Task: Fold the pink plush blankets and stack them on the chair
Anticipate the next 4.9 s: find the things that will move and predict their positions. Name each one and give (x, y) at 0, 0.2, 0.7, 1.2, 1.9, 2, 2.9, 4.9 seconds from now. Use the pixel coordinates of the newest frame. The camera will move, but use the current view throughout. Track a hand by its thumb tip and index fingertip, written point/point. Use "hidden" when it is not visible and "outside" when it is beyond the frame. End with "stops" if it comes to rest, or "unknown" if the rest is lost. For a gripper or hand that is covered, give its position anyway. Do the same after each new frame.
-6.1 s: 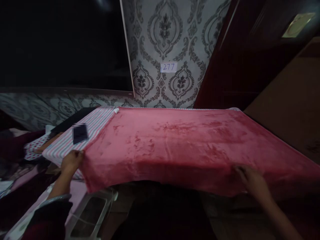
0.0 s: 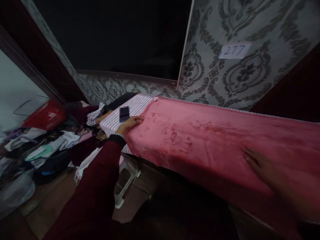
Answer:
pink plush blanket: (225, 147) (226, 146) (224, 146) (234, 148) (240, 152) (242, 154) (294, 152) (221, 131)
left hand: (141, 123)/(143, 121) (141, 122)/(143, 121) (138, 114)/(140, 111) (129, 102)/(132, 102) (130, 99)/(132, 100) (131, 99)/(134, 100) (121, 53)/(123, 50) unknown

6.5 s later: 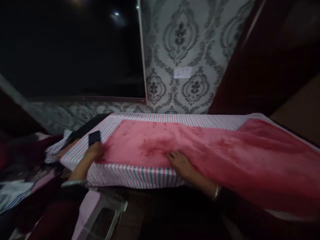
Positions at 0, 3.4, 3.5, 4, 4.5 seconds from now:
pink plush blanket: (200, 148) (164, 141) (165, 140) (166, 138) (167, 137)
left hand: (102, 145)/(101, 144) (194, 142)/(195, 138) (187, 143)/(188, 139) (178, 152)/(176, 144) (176, 147)/(175, 147)
right hand: (175, 160)/(166, 156) (239, 140)/(235, 140) (242, 138)/(238, 139) (231, 131)/(224, 128) (238, 125)/(232, 124)

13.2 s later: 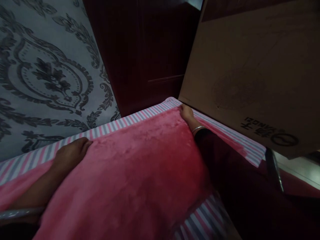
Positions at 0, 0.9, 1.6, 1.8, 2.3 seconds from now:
pink plush blanket: (113, 183) (86, 186) (63, 207) (60, 215) (72, 212)
left hand: (91, 142)/(88, 147) (126, 234)/(131, 222) outside outside outside
right hand: (179, 109)/(177, 108) (228, 133)/(226, 135) (225, 137)/(224, 138) (236, 124)/(233, 123) (241, 136)/(238, 135)

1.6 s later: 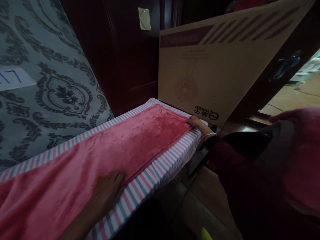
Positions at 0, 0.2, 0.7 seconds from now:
left hand: (122, 183)/(124, 178) (124, 176)/(125, 179) (139, 176)/(139, 179)
right hand: (185, 122)/(186, 122) (190, 112)/(190, 112) (193, 119)/(194, 120)

